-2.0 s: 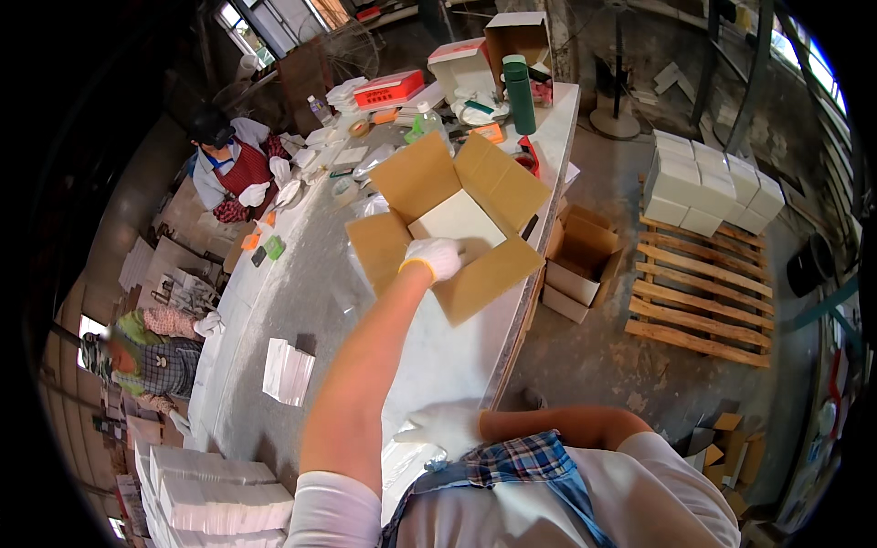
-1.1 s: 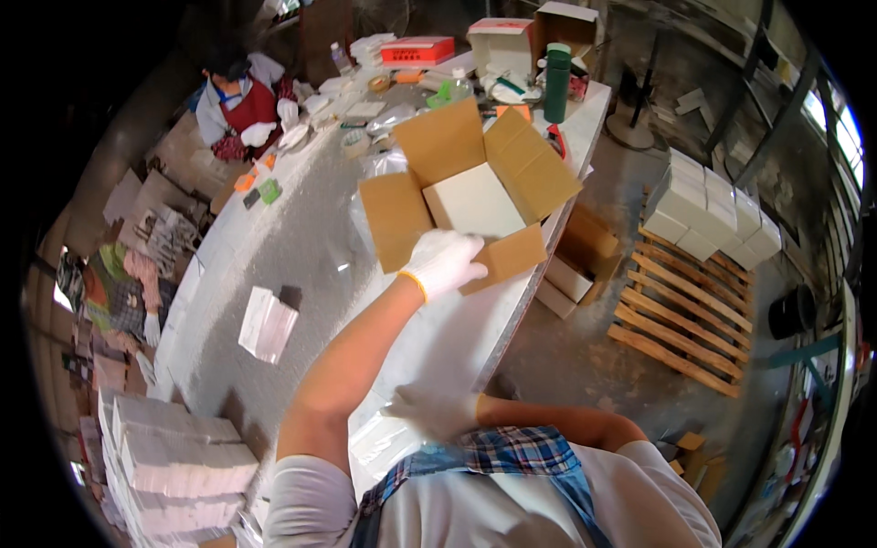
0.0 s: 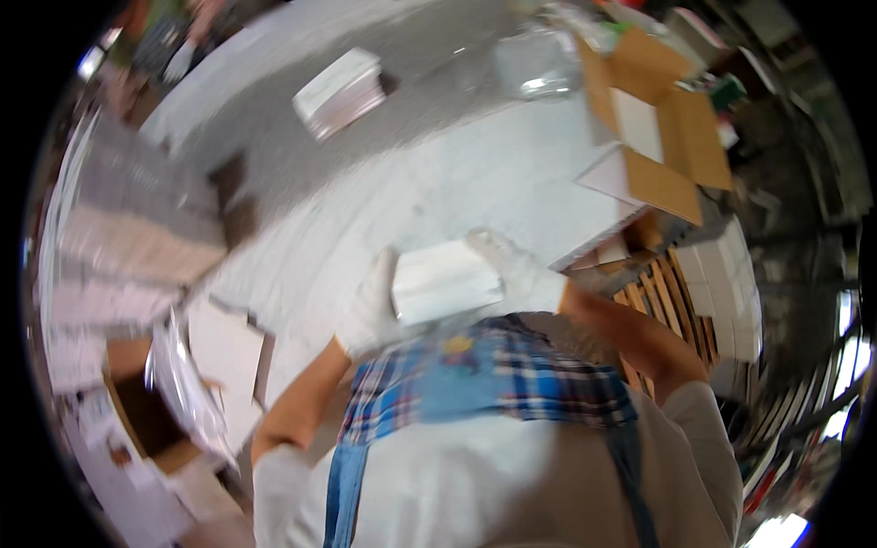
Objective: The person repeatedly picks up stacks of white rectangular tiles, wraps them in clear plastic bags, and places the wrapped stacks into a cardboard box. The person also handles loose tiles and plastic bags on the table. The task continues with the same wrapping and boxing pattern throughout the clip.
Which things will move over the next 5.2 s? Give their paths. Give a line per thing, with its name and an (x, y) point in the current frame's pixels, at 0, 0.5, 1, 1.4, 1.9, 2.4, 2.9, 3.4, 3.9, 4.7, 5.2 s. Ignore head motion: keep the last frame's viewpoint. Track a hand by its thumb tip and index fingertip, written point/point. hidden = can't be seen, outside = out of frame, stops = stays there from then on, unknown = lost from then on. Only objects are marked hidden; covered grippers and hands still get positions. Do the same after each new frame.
open brown cardboard box: (652, 129) (652, 129) (652, 129) (652, 129) (652, 129) (652, 129) (650, 119) (642, 101) stops
plastic-wrapped stack of white tiles: (445, 279) (475, 243) (662, 108) (631, 96) (628, 103) (623, 111) (621, 102) (618, 94) (617, 91) (636, 101) (636, 101)
left hand: (426, 323)/(389, 246) (442, 314)/(400, 187) (653, 126)/(641, 45) (621, 110)/(611, 43) (611, 114)/(614, 54) (616, 121)/(612, 64) (608, 116)/(607, 64) (607, 106)/(610, 67) (558, 81)/(548, 70) (207, 300)/(204, 304) (177, 365)/(166, 374)
right hand: (481, 316)/(468, 237) (547, 288)/(517, 177) (700, 156)/(695, 81) (676, 132)/(666, 74) (665, 139)/(659, 83) (648, 142)/(655, 94) (642, 127)/(654, 82) (640, 128)/(647, 83) (646, 120)/(649, 83) (573, 208)/(543, 168) (435, 279)/(408, 253)

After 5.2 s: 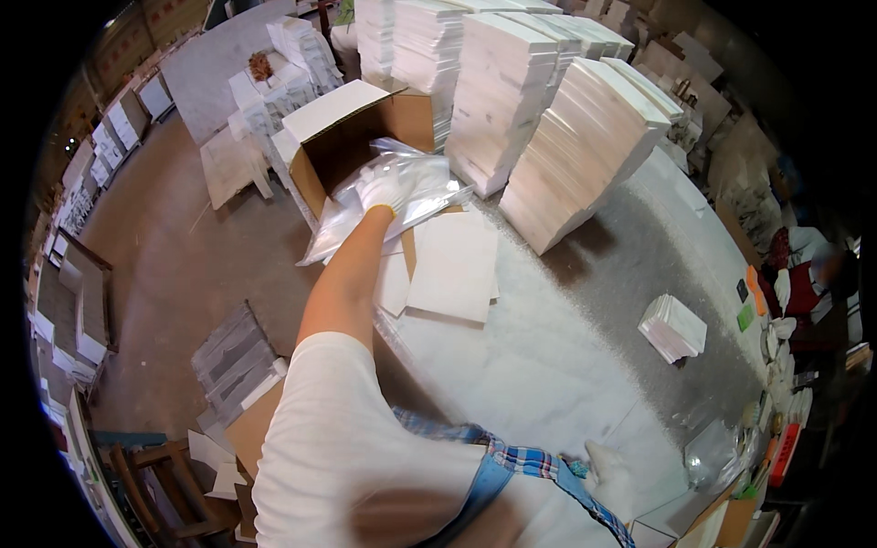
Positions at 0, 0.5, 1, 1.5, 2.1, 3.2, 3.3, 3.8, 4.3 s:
clear plastic wrapping bag: (391, 195) (405, 193) (419, 167) (414, 180) (449, 147) (516, 256) (543, 260) (575, 283) (595, 350)
pile of clear plastic bags: (377, 205) (388, 204) (411, 220) (411, 220) (411, 220) (411, 220) (411, 220) (401, 227) (398, 209)
left hand: (405, 183)/(390, 165) (406, 178)/(401, 182) (419, 141)/(418, 152) (409, 117)/(412, 124) (460, 52)/(461, 55) (576, 244)/(574, 242) (555, 235)/(549, 218) (508, 245)/(516, 228) (418, 111)/(395, 104)
right hand: (574, 471)/(590, 446) (565, 469)/(579, 446) (566, 463)/(578, 442) (560, 460)/(573, 438) (560, 449)/(571, 430) (562, 282)/(563, 270) (592, 279)/(583, 274) (650, 321)/(645, 315) (614, 421)/(616, 422)

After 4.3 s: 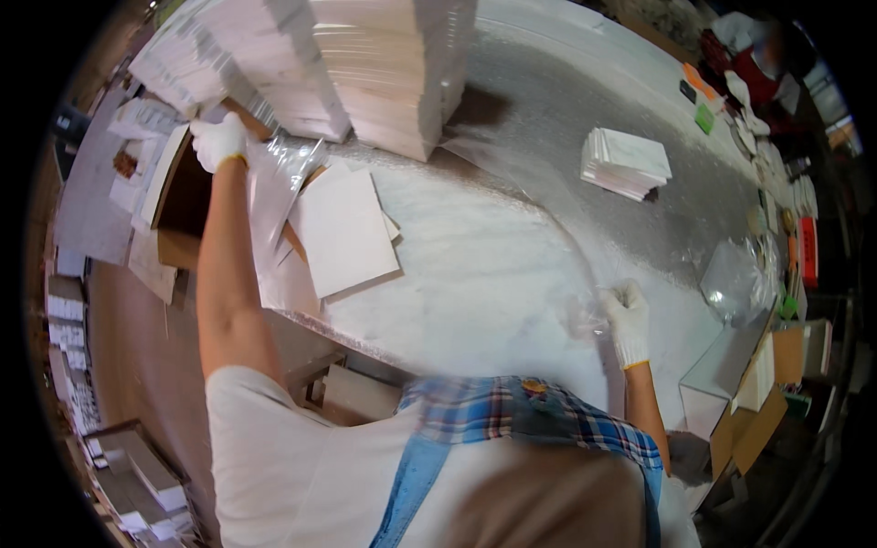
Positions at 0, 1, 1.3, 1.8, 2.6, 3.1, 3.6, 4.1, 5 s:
clear plastic wrapping bag: (541, 226) (525, 295) (549, 330) (548, 329) (564, 318) (569, 305) (574, 298) stops
pile of clear plastic bags: (278, 205) (248, 209) stops
left hand: (227, 116)/(207, 127) (549, 193)/(545, 186) (600, 260)/(602, 253) (596, 312)/(594, 300) (588, 362)/(594, 338) (581, 358)/(583, 338) (591, 359)/(598, 337) (594, 361)/(610, 333) (601, 355)/(618, 323)
right hand: (602, 294)/(606, 292) (574, 397)/(567, 390) (554, 433)/(552, 424) (544, 430)/(545, 423) (584, 402)/(585, 392) (595, 300)/(593, 294) (617, 263)/(620, 252) (638, 239)/(625, 242) (613, 252)/(620, 229)

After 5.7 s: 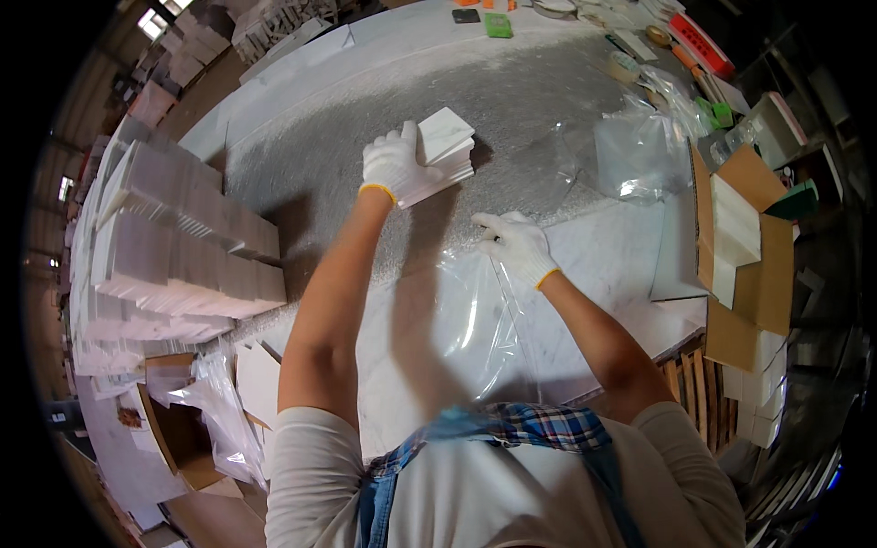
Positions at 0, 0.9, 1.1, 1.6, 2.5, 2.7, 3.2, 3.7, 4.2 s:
clear plastic wrapping bag: (482, 318) (474, 325) (480, 335) (489, 339) (488, 341) (482, 347) (493, 356) (496, 365) (488, 361)
white rectangular marble tiles: (425, 141) (432, 142) (461, 266) (478, 307) (481, 317) stops
left hand: (430, 173)/(411, 133) (428, 180)/(408, 135) (465, 307)/(440, 239) (481, 337)/(462, 280) (481, 322)/(431, 266) (444, 293)/(407, 245) (444, 338)/(449, 332) (448, 368)/(448, 352) (435, 176)/(410, 134)
right hand: (485, 245)/(477, 219) (487, 245)/(480, 220) (485, 241)/(480, 220) (487, 243)/(481, 219) (492, 248)/(485, 223) (500, 277)/(489, 254) (517, 323)/(507, 321) (522, 339)/(516, 335) (528, 348)/(513, 338)

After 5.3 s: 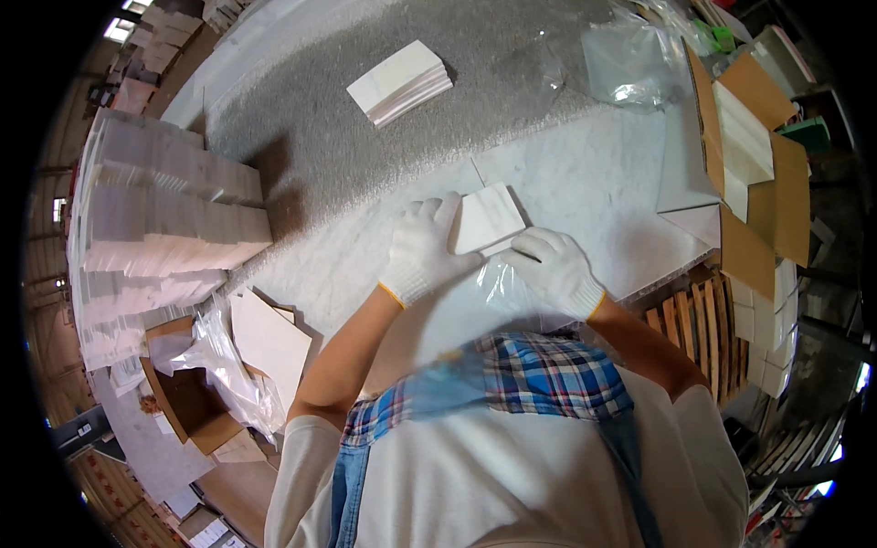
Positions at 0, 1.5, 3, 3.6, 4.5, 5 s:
clear plastic wrapping bag: (499, 277) (493, 302) (498, 285) (507, 288) (499, 298) (499, 288)
white rectangular marble tiles: (482, 247) (478, 240) (463, 268) stops
white rectangular marble tiles: (474, 222) (472, 226) (453, 256) stops
left hand: (473, 256)/(450, 194) (470, 259)/(456, 197) (505, 353)/(515, 338) (509, 359)/(518, 350) (524, 349)/(529, 336) (522, 353)/(529, 337)
right hand: (522, 267)/(508, 254) (519, 298)/(514, 295) (415, 367)/(397, 351) (556, 270)/(559, 241) (454, 306)/(438, 287) (532, 256)/(535, 235)

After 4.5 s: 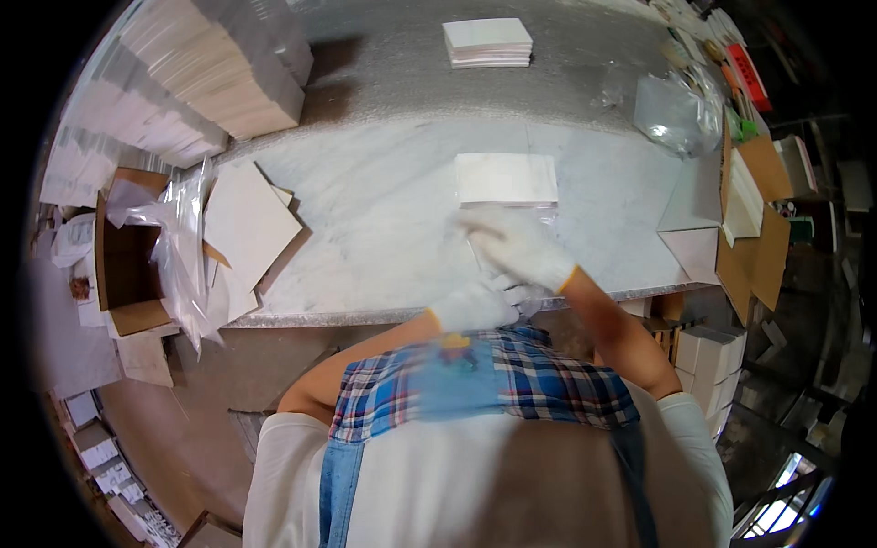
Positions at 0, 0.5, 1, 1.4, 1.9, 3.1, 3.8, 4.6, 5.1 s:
clear plastic wrapping bag: (510, 253) (509, 247) (579, 123) (514, 90) (501, 112) (503, 129) (507, 131) (504, 156) (496, 167)
white rectangular marble tiles: hidden hidden hidden hidden hidden (488, 39) (495, 39) (579, 61) (597, 69)
left hand: (511, 317)/(517, 308) (508, 320)/(516, 308) (494, 167)/(499, 166) (475, 114)/(475, 119) (476, 123)/(477, 132) (478, 139)/(476, 145) (487, 149)/(484, 157) (485, 135)/(484, 143) (475, 123)/(478, 131)
right hand: (475, 239)/(460, 220) (552, 226)/(558, 211) (658, 79)/(656, 73) (586, 5)/(597, 10) (533, 157)/(552, 135) (539, 68)/(547, 33) (512, 62)/(499, 18) (588, 92)/(594, 41) (603, 93)/(615, 60)

